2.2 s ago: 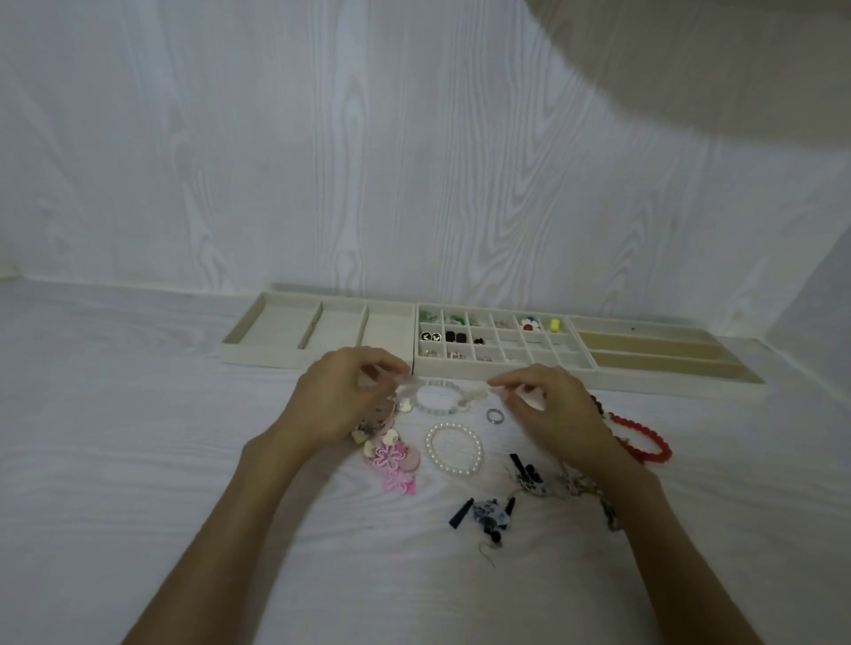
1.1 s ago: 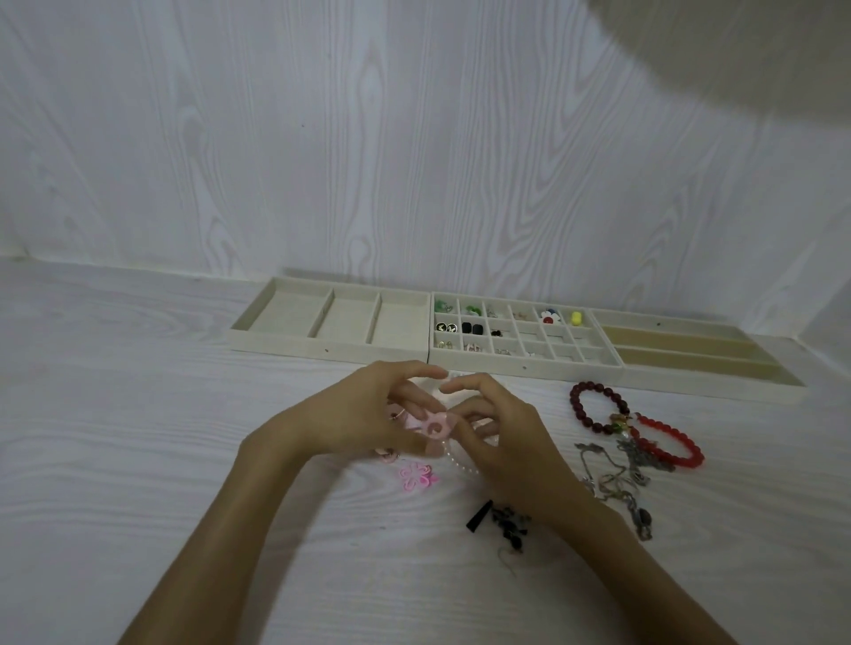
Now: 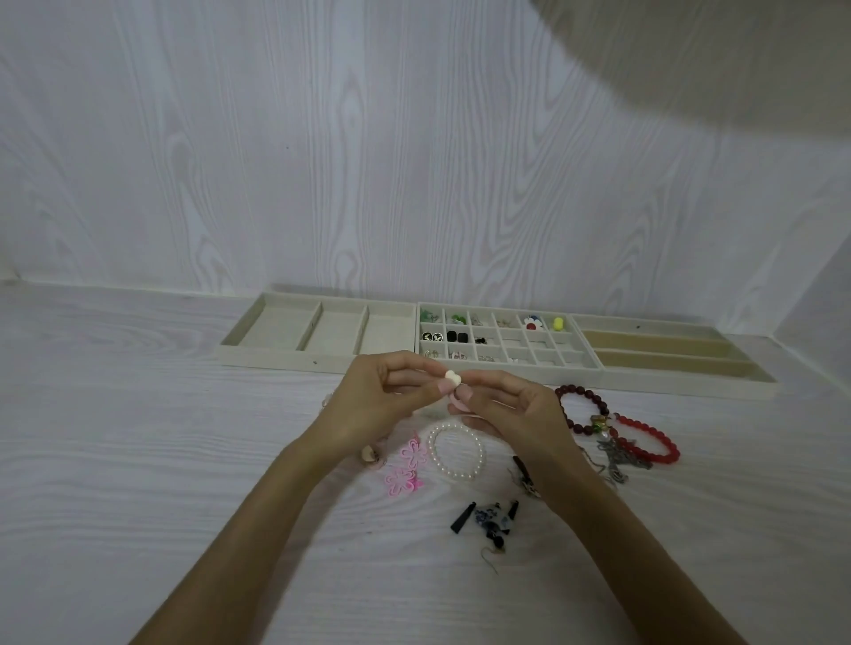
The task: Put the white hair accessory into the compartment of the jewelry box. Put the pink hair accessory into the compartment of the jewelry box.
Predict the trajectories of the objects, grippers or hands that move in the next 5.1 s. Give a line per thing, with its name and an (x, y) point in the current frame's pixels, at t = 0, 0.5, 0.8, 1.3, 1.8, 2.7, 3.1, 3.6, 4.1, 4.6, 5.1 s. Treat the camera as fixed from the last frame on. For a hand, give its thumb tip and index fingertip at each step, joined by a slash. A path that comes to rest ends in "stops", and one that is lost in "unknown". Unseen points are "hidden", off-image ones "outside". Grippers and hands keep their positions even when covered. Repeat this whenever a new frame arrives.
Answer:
pink accessory with white heart: (457, 390) (494, 359) (528, 290) (545, 305) (543, 338) stops
pink accessory with white heart: (371, 456) (371, 456) (371, 456) (371, 456) (371, 456) (371, 456) (371, 456) (371, 456) (371, 456) (371, 451) (388, 407)
left hand: (451, 389)/(450, 378) (488, 380)/(491, 352) (536, 305)/(536, 287) (536, 296)/(544, 295) (540, 332)/(543, 329) (526, 328)/(529, 339) (528, 329)/(542, 336) (523, 302)/(531, 298) (387, 364)/(396, 365) (357, 387)/(369, 382) (374, 368)/(399, 384)
right hand: (459, 391)/(452, 375) (492, 351)/(486, 348) (530, 280)/(524, 282) (553, 291)/(554, 290) (549, 328)/(548, 326) (546, 331)/(540, 329) (563, 329)/(541, 336) (554, 307)/(538, 311) (455, 376)/(438, 381) (348, 459)/(355, 442) (390, 393)/(384, 383)

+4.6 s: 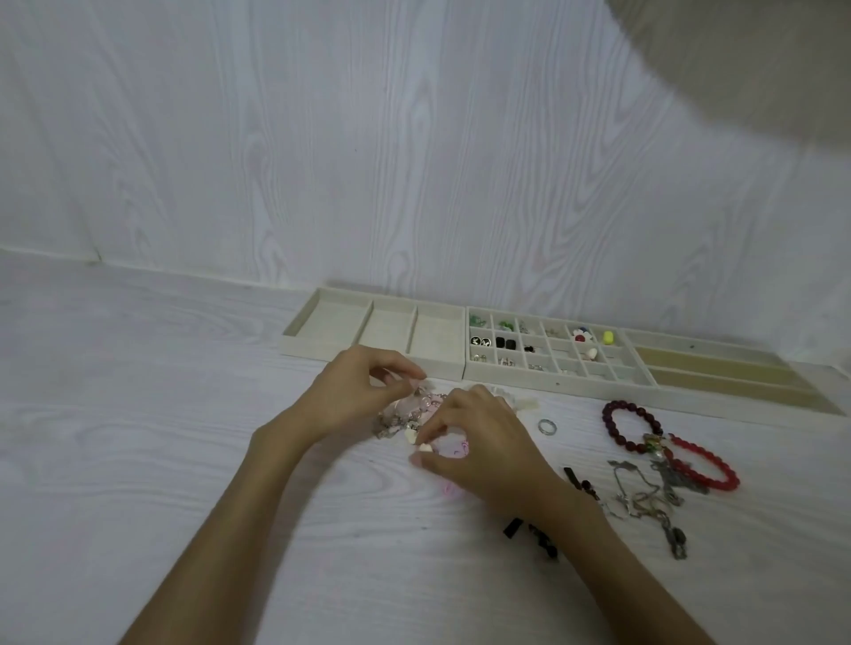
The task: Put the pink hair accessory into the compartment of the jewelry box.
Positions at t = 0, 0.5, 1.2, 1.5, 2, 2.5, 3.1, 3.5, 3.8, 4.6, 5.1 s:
pink accessory with white heart: (424, 450) (444, 408) (549, 319) (592, 289) (588, 339) (591, 353) (586, 353) stops
left hand: (413, 386)/(425, 382) (434, 369)/(456, 387) (567, 336)/(561, 308) (605, 282)/(597, 287) (587, 332)/(587, 327) (591, 349)/(589, 350) (566, 323)/(583, 326) (570, 337)/(588, 336) (575, 346)/(586, 339) (571, 337)/(590, 330) (478, 319)/(478, 317)
right hand: (404, 455)/(410, 439) (451, 394)/(444, 385) (566, 295)/(564, 288) (615, 272)/(615, 268) (598, 321)/(599, 318) (594, 343)/(593, 338) (582, 349)/(585, 342) (633, 350)/(593, 351) (632, 356)/(590, 353) (629, 339)/(592, 332) (556, 361)/(530, 358)

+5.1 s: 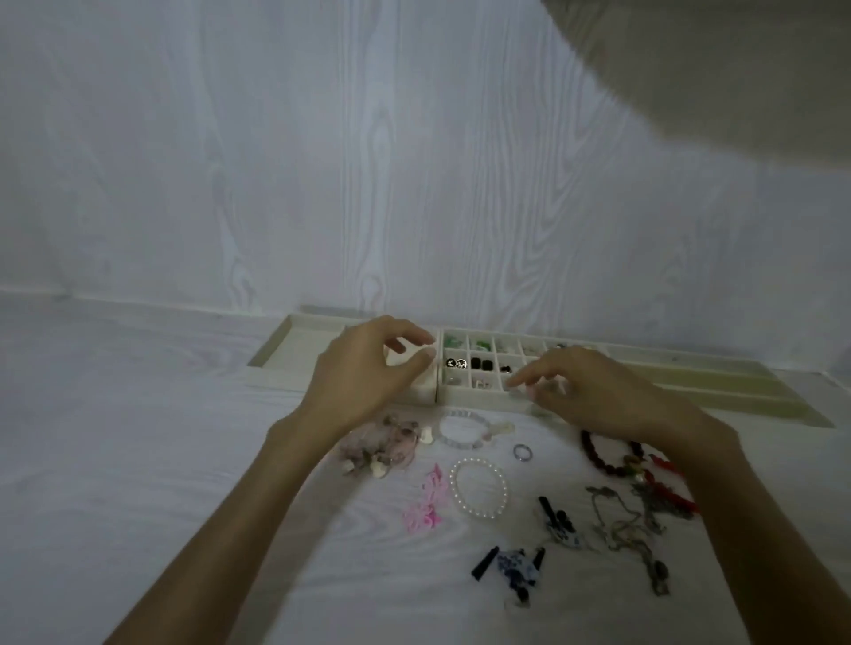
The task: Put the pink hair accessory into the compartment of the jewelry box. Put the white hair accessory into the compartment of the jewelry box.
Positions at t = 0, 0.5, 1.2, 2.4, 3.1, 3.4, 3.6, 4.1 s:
pink accessory with white heart: (387, 461) (389, 458) (381, 448) (597, 328) (599, 364) stops
left hand: (437, 344)/(439, 342) (393, 438)/(399, 431) (355, 404)/(389, 407) (599, 323)/(584, 325) (602, 357)/(586, 354) (604, 363)/(589, 357) (604, 364)/(590, 358) (581, 361)/(598, 368)
right hand: (522, 384)/(497, 382) (411, 440)/(398, 429) (367, 457)/(377, 456) (611, 314)/(600, 314) (607, 350)/(606, 349) (602, 353)/(603, 352) (600, 357)/(602, 353) (592, 363)/(595, 362)

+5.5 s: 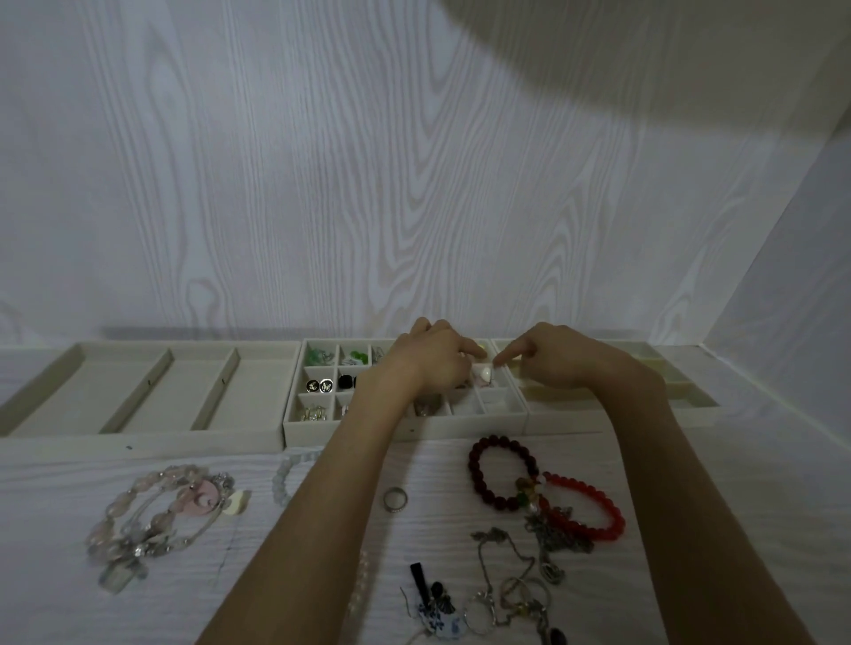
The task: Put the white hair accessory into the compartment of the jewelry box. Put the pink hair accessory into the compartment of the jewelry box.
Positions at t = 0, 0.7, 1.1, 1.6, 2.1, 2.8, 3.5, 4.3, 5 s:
pink accessory with white heart: (217, 499) (217, 499) (210, 501) (209, 513) (215, 508) (320, 403) (484, 353) (483, 374) (485, 375)
left hand: (458, 359)/(484, 350) (223, 395)/(240, 395) (207, 532)/(224, 484) (178, 514)/(191, 506) (212, 530)/(233, 480) (327, 393)/(315, 373) (487, 344)/(474, 337) (481, 369)/(475, 360) (481, 371)/(477, 365)
right hand: (527, 361)/(488, 358) (304, 442)/(290, 437) (203, 526)/(211, 491) (207, 520)/(207, 507) (195, 505)/(209, 520) (337, 422)/(329, 398) (493, 354)/(490, 356) (497, 361)/(487, 359) (517, 353)/(482, 356)

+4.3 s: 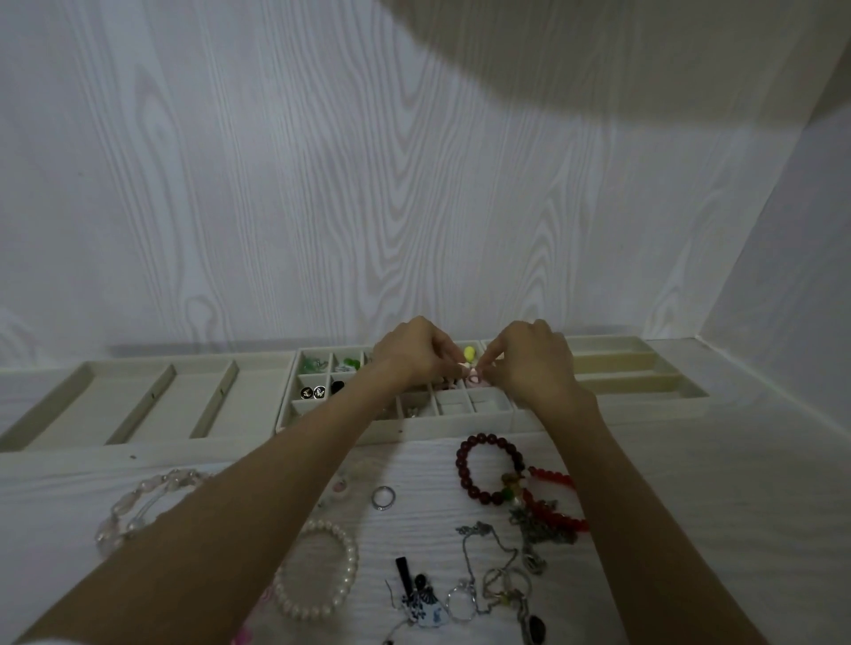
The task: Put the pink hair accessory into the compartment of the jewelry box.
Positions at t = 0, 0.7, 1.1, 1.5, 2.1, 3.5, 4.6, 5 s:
bright pink flower-knot accessory: (247, 579) (247, 579) (247, 579) (247, 579) (247, 579) (247, 579) (238, 529) (241, 523)
left hand: (469, 369)/(464, 361) (470, 372)/(467, 366) (469, 371)/(462, 366) (467, 367)/(466, 363) (455, 352)/(476, 363) (140, 429)/(158, 423) (212, 533)/(252, 492) (236, 513)/(245, 492)
right hand: (484, 360)/(475, 359) (503, 352)/(470, 357) (499, 359)/(481, 357) (498, 357)/(480, 357) (512, 347)/(477, 348) (310, 477)/(285, 474) (247, 512)/(251, 494) (254, 503)/(252, 488)

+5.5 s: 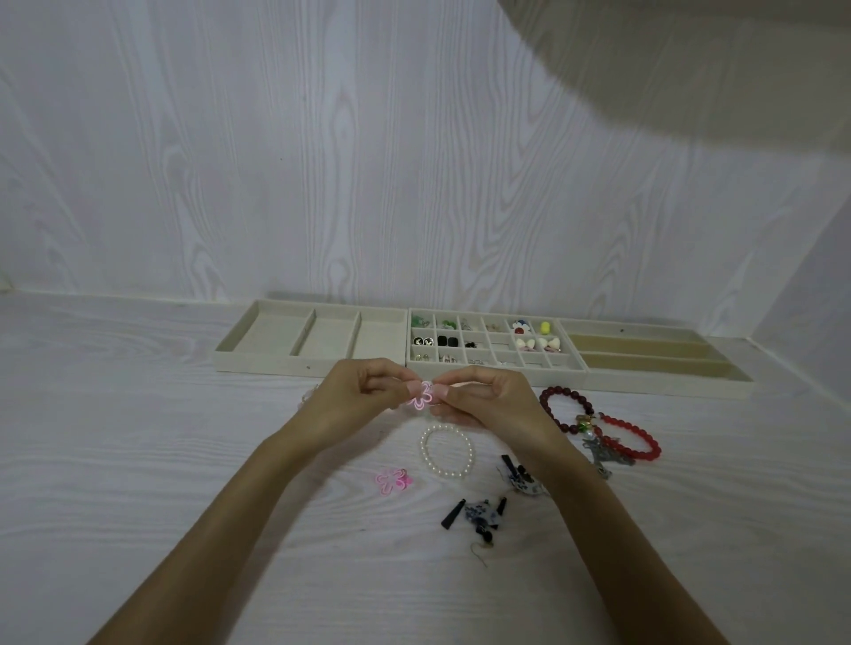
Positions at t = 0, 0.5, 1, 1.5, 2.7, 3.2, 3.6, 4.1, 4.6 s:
bright pink flower-knot accessory: (424, 396) (507, 330) (524, 311) (506, 327) (504, 341) (506, 341) (505, 343) (504, 342) hidden
left hand: (418, 387)/(420, 384) (506, 330)/(506, 324) (520, 303)/(520, 304) (494, 319)/(498, 318) (495, 325)/(494, 325) (490, 323)/(499, 330) (495, 333)/(494, 330) (489, 317)/(500, 322) (416, 358)/(427, 370)
right hand: (435, 391)/(431, 384) (518, 326)/(512, 311) (532, 302)/(527, 296) (515, 323)/(513, 314) (511, 334)/(508, 340) (543, 323)/(511, 329) (527, 335)/(496, 337) (528, 320)/(496, 318) (476, 378)/(458, 377)

